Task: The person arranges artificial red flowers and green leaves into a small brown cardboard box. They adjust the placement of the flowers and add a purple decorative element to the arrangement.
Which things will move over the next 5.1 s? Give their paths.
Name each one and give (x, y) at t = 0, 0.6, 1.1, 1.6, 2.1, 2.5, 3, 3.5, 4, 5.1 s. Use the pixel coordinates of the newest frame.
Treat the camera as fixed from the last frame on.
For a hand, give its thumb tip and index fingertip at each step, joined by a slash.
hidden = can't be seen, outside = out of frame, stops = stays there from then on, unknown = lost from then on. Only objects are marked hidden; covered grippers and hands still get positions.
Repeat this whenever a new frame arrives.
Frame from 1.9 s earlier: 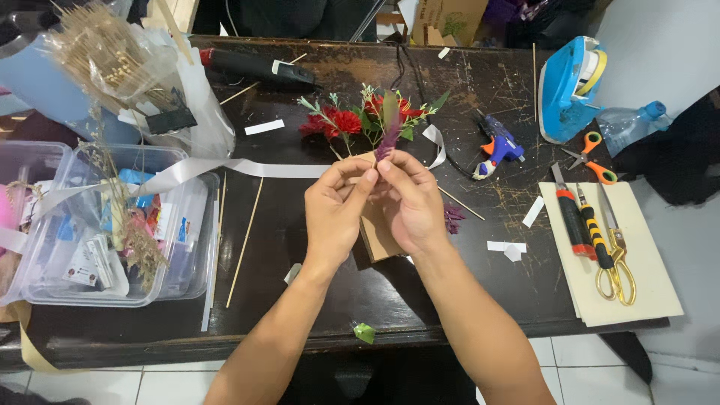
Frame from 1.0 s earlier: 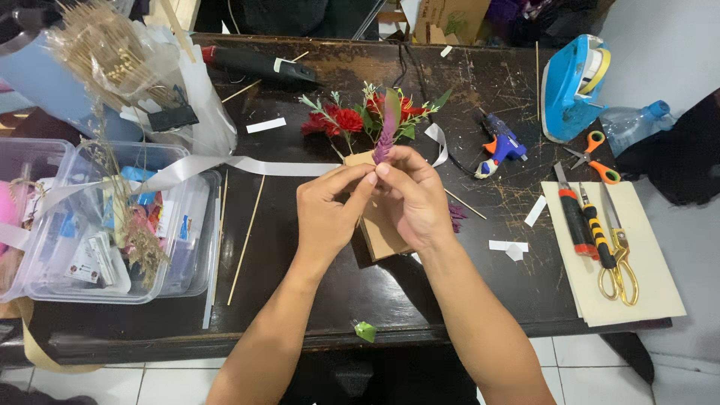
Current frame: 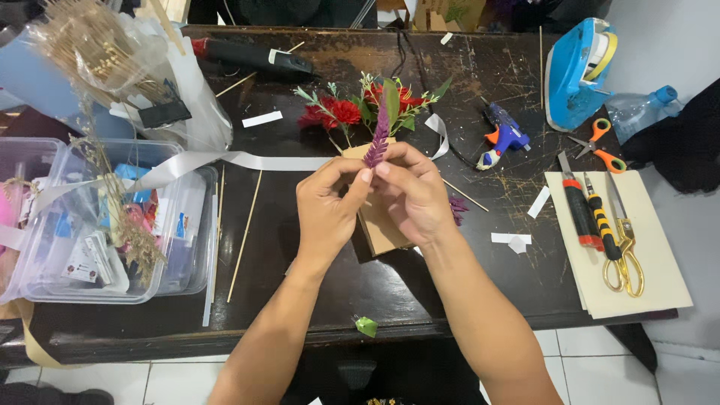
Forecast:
purple artificial flower sprig on a stick: (379, 137) (370, 133) (368, 147) (370, 159) (374, 154) (404, 134) (387, 150) (397, 153) stops
left hand: (372, 169)/(373, 176) (363, 166)/(363, 166) (359, 171)/(360, 174) (364, 181)/(363, 185) (364, 177)/(366, 180) (393, 167)/(395, 162) (377, 176)/(378, 174) (382, 183)/(384, 179) (387, 183)/(392, 178) (385, 186)/(367, 181)
right hand: (379, 167)/(379, 160) (405, 150)/(398, 148) (637, 97)/(632, 104) (600, 78)/(608, 79) (620, 107)/(612, 110) (421, 197)/(415, 150) (384, 184)/(410, 164) (391, 182)/(416, 170) (395, 177)/(419, 175) (390, 180)/(391, 179)

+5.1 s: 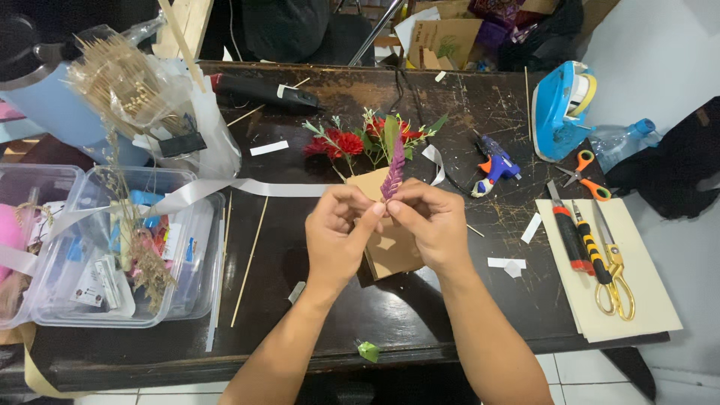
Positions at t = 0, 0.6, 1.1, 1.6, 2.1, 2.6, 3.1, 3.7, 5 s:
purple artificial flower sprig on a stick: (395, 174) (408, 173) (409, 183) (417, 161) (419, 172) (417, 173) (440, 167) (415, 153) (388, 131)
left hand: (385, 207)/(368, 203) (382, 206)/(386, 199) (384, 206)/(383, 198) (397, 211)/(395, 209) (395, 207)/(407, 219) (396, 215)/(412, 231) (418, 228)/(429, 232) (406, 217)/(405, 213) (396, 212)/(390, 199)
right hand: (389, 202)/(390, 201) (389, 201)/(403, 183) (398, 200)/(402, 195) (405, 191)/(406, 190) (406, 194)/(407, 198) (407, 199)/(409, 204) (416, 199)/(420, 199) (400, 192)/(403, 192) (385, 192)/(386, 189)

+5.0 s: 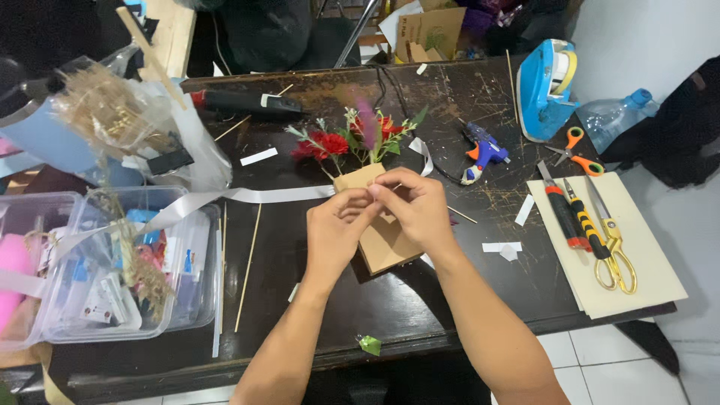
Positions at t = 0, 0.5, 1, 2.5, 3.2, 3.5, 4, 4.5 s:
purple artificial flower sprig on a stick: (368, 127) (338, 146) (307, 148) (279, 68) (303, 83) (301, 89) (307, 88) (327, 79)
brown cardboard box with red flowers: (379, 225) (379, 225) (379, 225) (353, 211) (357, 213) (355, 215) (360, 212) (352, 204)
left hand: (383, 205)/(377, 193) (364, 185)/(366, 180) (344, 175)/(343, 174) (315, 128)/(316, 120) (331, 143)/(334, 142) (325, 150)/(325, 139) (336, 139)/(334, 143) (356, 170)/(297, 151)
right hand: (371, 187)/(371, 184) (369, 196)/(364, 191) (372, 197)/(378, 189) (355, 216)/(365, 173) (355, 219)/(363, 173) (355, 218)/(363, 172) (354, 214)/(365, 168) (363, 206)/(376, 168)

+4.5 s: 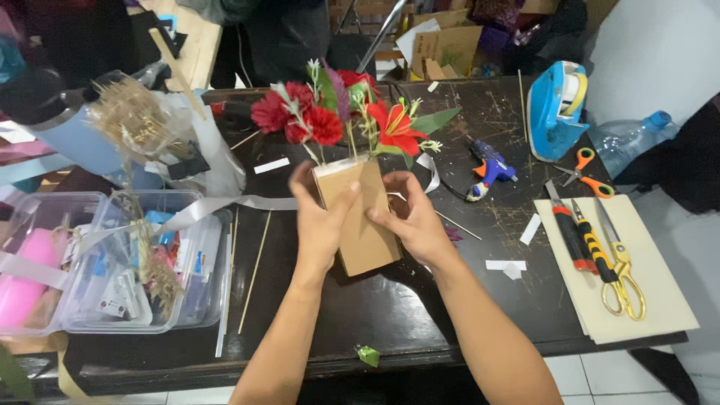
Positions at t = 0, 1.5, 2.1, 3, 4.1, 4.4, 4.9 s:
purple artificial flower sprig on a stick: (340, 97) (377, 139) (379, 136) (375, 151) hidden hidden hidden
brown cardboard box with red flowers: (358, 216) (378, 231) (381, 232) (385, 230) (384, 233) (379, 232) (374, 232)
left hand: (363, 183)/(309, 163) (393, 203)/(355, 179) (394, 205)/(354, 178) (390, 206)/(353, 177) (387, 201)/(354, 178) (380, 201)/(348, 177) (341, 182)/(339, 169)
right hand: (369, 218)/(384, 182) (385, 170)/(388, 165) (387, 175)/(390, 169) (404, 177)/(407, 167) (405, 178)/(403, 170) (395, 206)/(397, 166) (383, 225)/(384, 188)

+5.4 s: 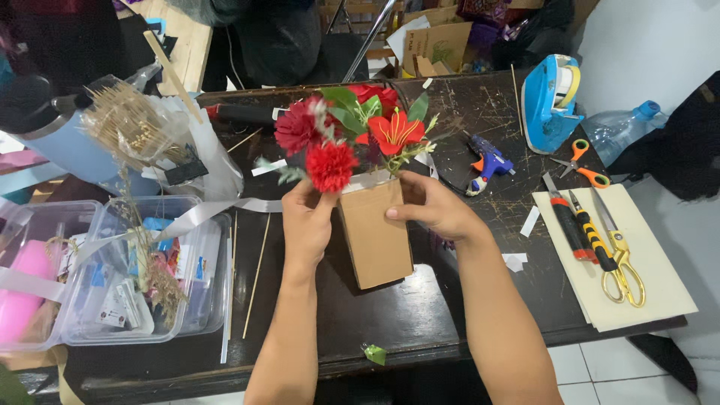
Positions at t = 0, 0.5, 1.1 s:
brown cardboard box with red flowers: (375, 231) (373, 231) (378, 212)
left hand: (343, 180)/(342, 178) (336, 181)/(333, 167) (330, 183)/(326, 170)
right hand: (382, 216)/(379, 187) (381, 218)/(378, 182) (394, 183)/(389, 163)

